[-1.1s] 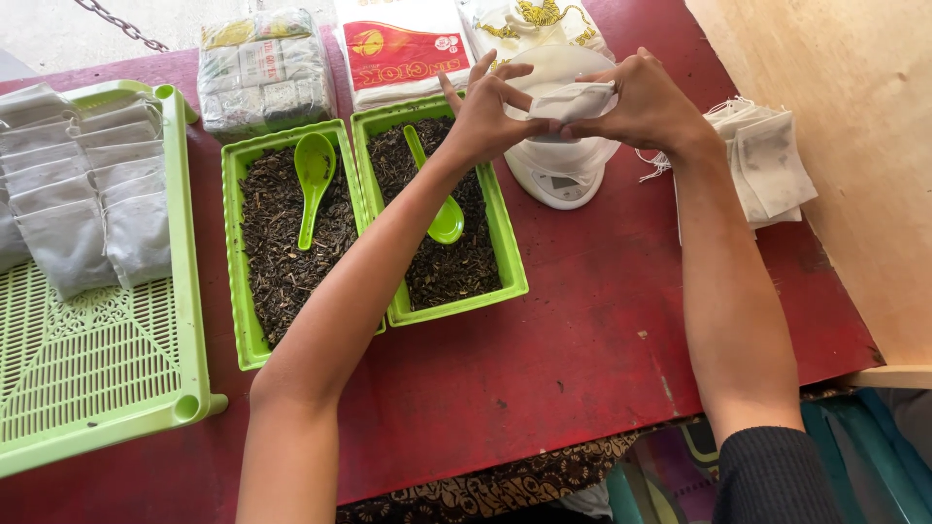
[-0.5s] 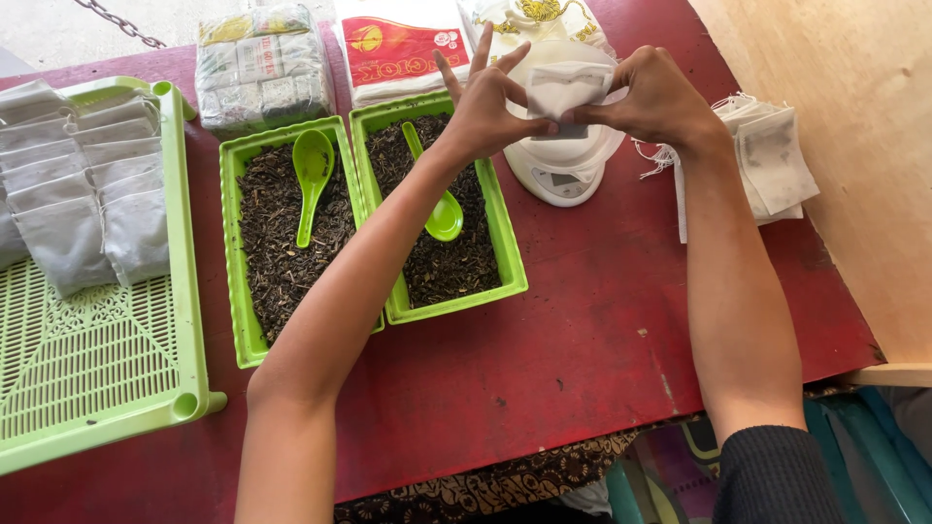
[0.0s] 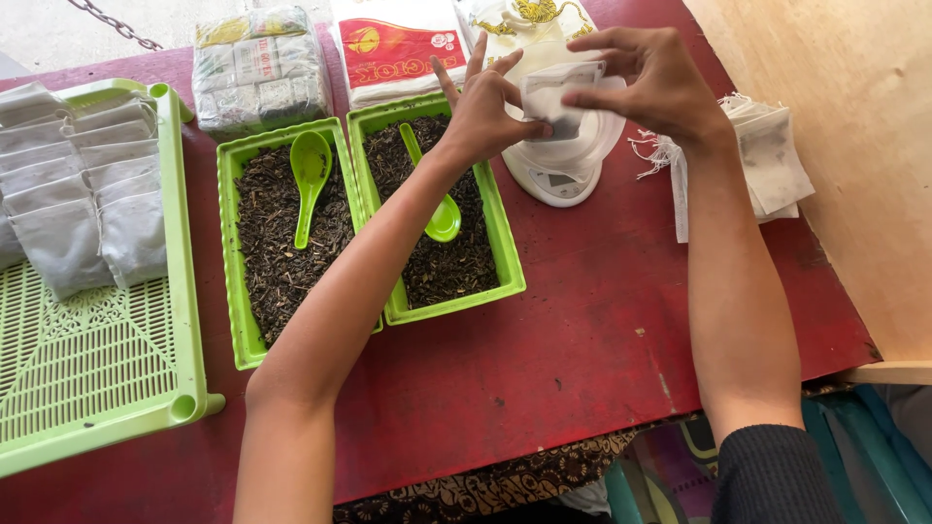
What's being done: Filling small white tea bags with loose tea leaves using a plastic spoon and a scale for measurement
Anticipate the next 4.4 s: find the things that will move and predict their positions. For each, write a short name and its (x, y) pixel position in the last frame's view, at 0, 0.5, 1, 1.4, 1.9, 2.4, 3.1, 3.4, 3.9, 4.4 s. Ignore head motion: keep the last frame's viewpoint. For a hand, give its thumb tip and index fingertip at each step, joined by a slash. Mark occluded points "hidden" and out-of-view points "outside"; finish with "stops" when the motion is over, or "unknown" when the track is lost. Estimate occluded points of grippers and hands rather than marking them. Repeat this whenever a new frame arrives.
left hand: (555, 136)/(540, 120) (557, 120)/(548, 120) (548, 119)/(535, 109) (548, 121)/(536, 116) (548, 121)/(536, 116) (548, 119)/(534, 115) (549, 122)/(539, 116) (550, 121)/(541, 112) (549, 127)/(543, 114) (565, 105)/(553, 78)
right hand: (563, 108)/(564, 48) (572, 116)/(570, 98) (579, 109)/(573, 92) (576, 111)/(572, 97) (575, 109)/(575, 101) (578, 111)/(585, 86) (566, 119)/(568, 92) (568, 118)/(561, 88) (564, 122)/(558, 89) (581, 79)/(586, 63)

